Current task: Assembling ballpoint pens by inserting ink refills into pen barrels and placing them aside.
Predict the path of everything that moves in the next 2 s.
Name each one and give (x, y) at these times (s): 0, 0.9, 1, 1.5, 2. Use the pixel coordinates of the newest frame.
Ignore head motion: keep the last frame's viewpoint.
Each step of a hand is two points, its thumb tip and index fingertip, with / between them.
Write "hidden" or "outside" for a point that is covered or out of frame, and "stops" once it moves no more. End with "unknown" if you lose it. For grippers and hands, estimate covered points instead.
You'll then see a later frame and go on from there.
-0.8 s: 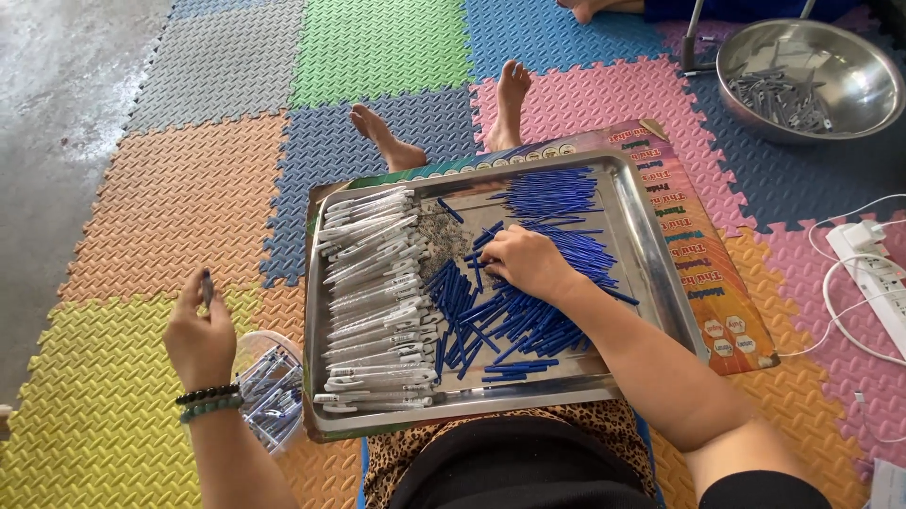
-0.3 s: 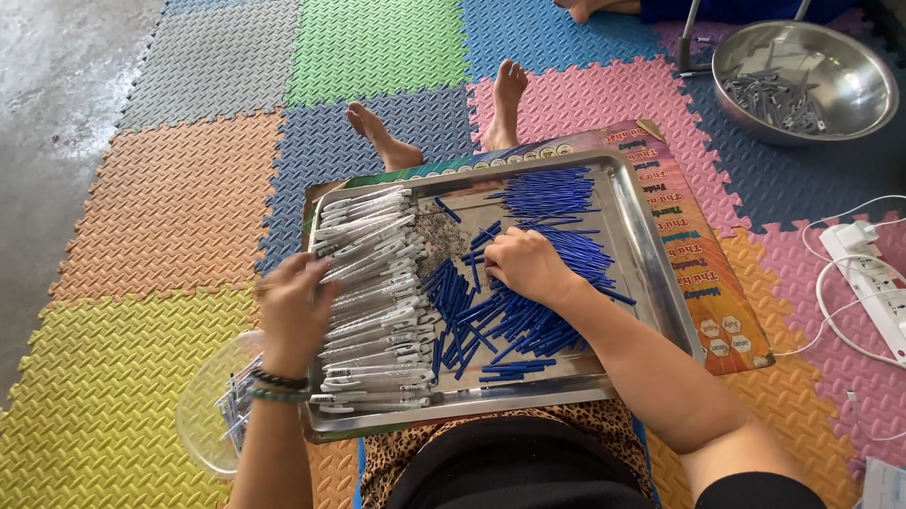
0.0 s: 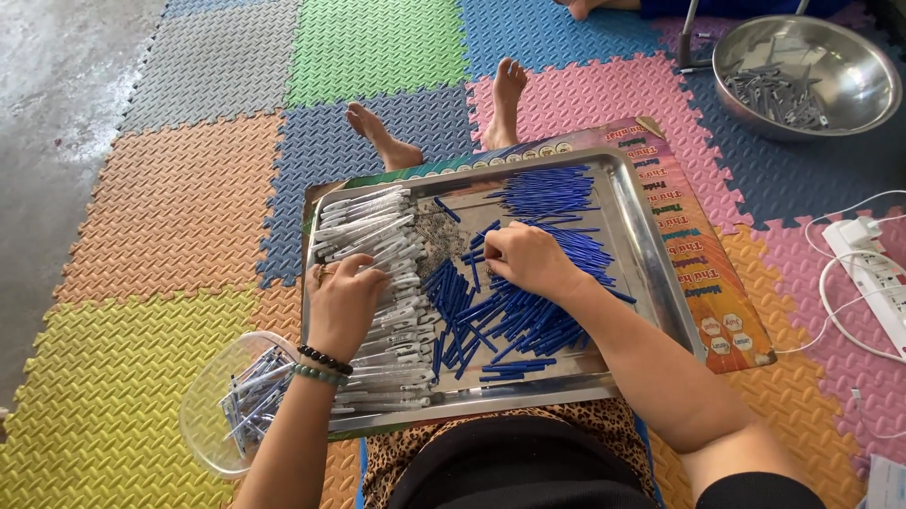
white pen barrel: hidden (425, 269) (449, 280) (475, 296) (474, 297)
small metal pen spring: hidden (490, 236) (485, 233) (476, 239) (472, 241)
left hand: (387, 283)/(384, 280) (430, 246)/(439, 202) (447, 244)/(449, 203) (478, 273)/(468, 244) (479, 275)/(465, 254)
right hand: (489, 262)/(495, 261) (493, 238)/(482, 232) (493, 237)/(482, 228) (478, 239)/(483, 224) (474, 247)/(480, 236)

